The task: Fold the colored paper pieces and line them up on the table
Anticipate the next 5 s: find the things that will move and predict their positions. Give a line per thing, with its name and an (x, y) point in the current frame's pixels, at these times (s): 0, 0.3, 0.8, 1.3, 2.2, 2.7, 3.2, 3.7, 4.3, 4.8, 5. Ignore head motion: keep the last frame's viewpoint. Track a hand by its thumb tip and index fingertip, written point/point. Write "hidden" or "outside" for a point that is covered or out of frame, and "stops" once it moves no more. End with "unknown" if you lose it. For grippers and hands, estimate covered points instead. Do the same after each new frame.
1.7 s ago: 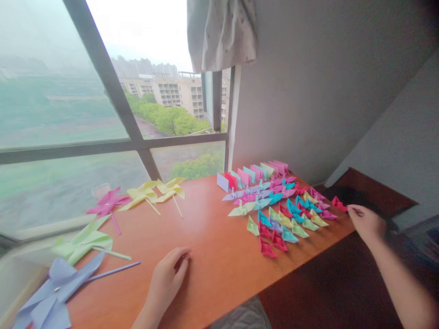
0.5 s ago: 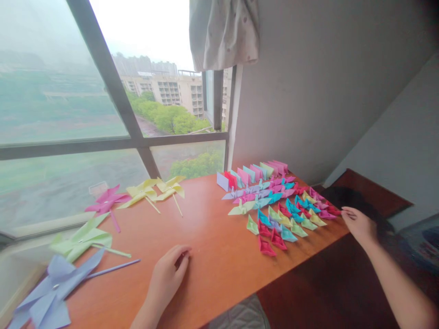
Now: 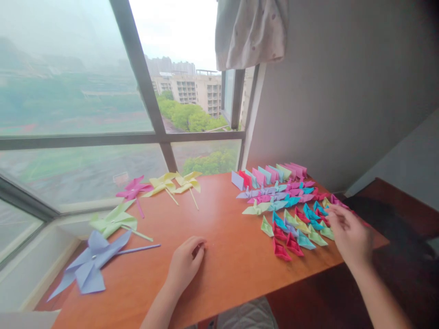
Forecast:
small yellow paper pinwheel: (188, 182) (188, 182) (188, 182) (186, 184) (214, 182) (216, 182) (214, 182) (220, 179) stops
left hand: (202, 248)/(207, 247) (201, 249)/(207, 246) (202, 245)/(209, 244) (193, 225)/(195, 234) stops

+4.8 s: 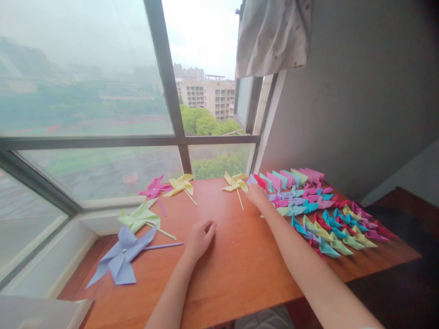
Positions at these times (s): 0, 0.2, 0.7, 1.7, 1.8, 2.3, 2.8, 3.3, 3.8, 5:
yellow paper pinwheel: (181, 185) (181, 185) (181, 185) (181, 185) (181, 185) (179, 188) (196, 184) (209, 196) stops
yellow paper stick: (191, 197) (191, 197) (191, 197) (191, 197) (191, 197) (190, 201) (209, 202) (219, 215) (212, 222) (210, 226)
left hand: (215, 225)/(216, 231) (215, 225)/(216, 232) (215, 225)/(216, 232) (213, 221)/(214, 229) (208, 218)/(210, 224) (199, 214)/(202, 219) (203, 215)/(205, 220) (210, 218)/(211, 224) (204, 214)/(206, 215) (201, 212)/(200, 215)
right hand: (250, 190)/(250, 189) (250, 191)/(252, 190) (248, 194)/(249, 193) (216, 205)/(216, 205) (205, 206)/(206, 206) (199, 211)/(200, 211) (220, 214)/(219, 214) (227, 227)/(227, 228) (225, 238)/(224, 239) (222, 238)/(219, 240)

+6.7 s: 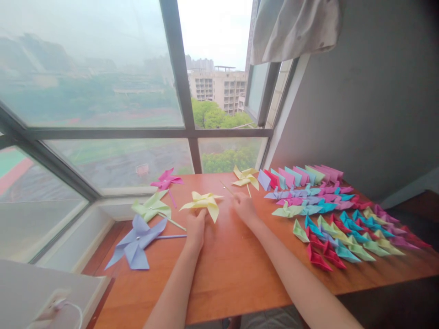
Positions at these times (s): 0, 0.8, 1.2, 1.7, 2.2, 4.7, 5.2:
yellow paper pinwheel: (203, 202) (209, 205) (212, 207) (224, 213) (251, 230) hidden hidden
yellow paper stick: (228, 190) (216, 178) (215, 191) (222, 207) (253, 225) hidden hidden
lavender paper pinwheel: (138, 239) (138, 239) (138, 239) (138, 239) (138, 238) (263, 186) (260, 186)
right hand: (233, 196)/(231, 202) (223, 188)/(223, 190) (221, 204)/(218, 204) (236, 217)/(231, 215) (264, 236)/(259, 236) unknown

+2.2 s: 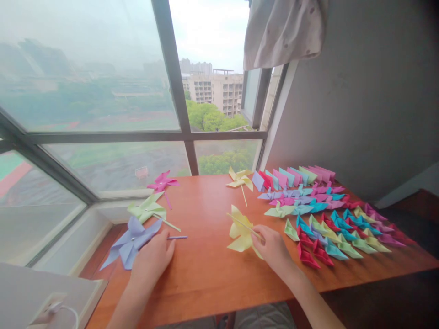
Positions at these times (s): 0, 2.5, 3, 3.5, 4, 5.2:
lavender paper pinwheel: (132, 239) (253, 187) stops
light green paper pinwheel: (147, 208) (147, 208) (148, 210) (156, 208) (154, 210) (254, 215)
left hand: (171, 240)/(169, 243) (253, 212)/(250, 205) (178, 219)/(171, 227) (164, 234)/(161, 237) (162, 236)/(159, 241) (242, 261)/(243, 271)

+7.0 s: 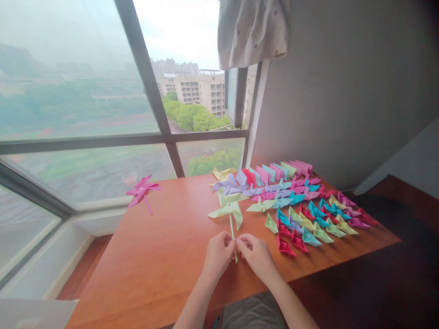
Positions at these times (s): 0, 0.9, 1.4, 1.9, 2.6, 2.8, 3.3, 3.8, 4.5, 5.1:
magenta paper pinwheel: (143, 189) (143, 189) (141, 190) (151, 196) (164, 205) (169, 204) (178, 202) (223, 214) stops
left hand: (234, 241)/(235, 247) (240, 242)/(242, 243) (159, 208)/(158, 214) unknown
right hand: (238, 241)/(235, 245) (251, 239)/(248, 235) (250, 243)/(245, 241) (251, 242)/(246, 240) (251, 243)/(247, 241) (252, 243)/(247, 241) (251, 241)/(247, 240) (241, 209)/(235, 210) (231, 215)/(233, 217) (234, 213)/(235, 210)

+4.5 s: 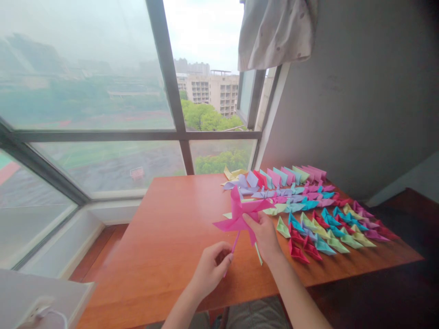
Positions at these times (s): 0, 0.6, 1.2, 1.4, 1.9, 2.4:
magenta paper pinwheel: (242, 214) (243, 212) (241, 185) (243, 184) (243, 187) (242, 190)
left hand: (234, 256)/(233, 261) (234, 253)/(233, 258) (249, 216)/(246, 218) (251, 216)/(249, 219) (245, 220)/(245, 223) (230, 227)/(230, 232)
right hand: (245, 215)/(246, 217) (248, 212)/(248, 210) (249, 233)/(246, 231) (253, 231)/(248, 231) (250, 225)/(248, 228) (250, 222)/(248, 226)

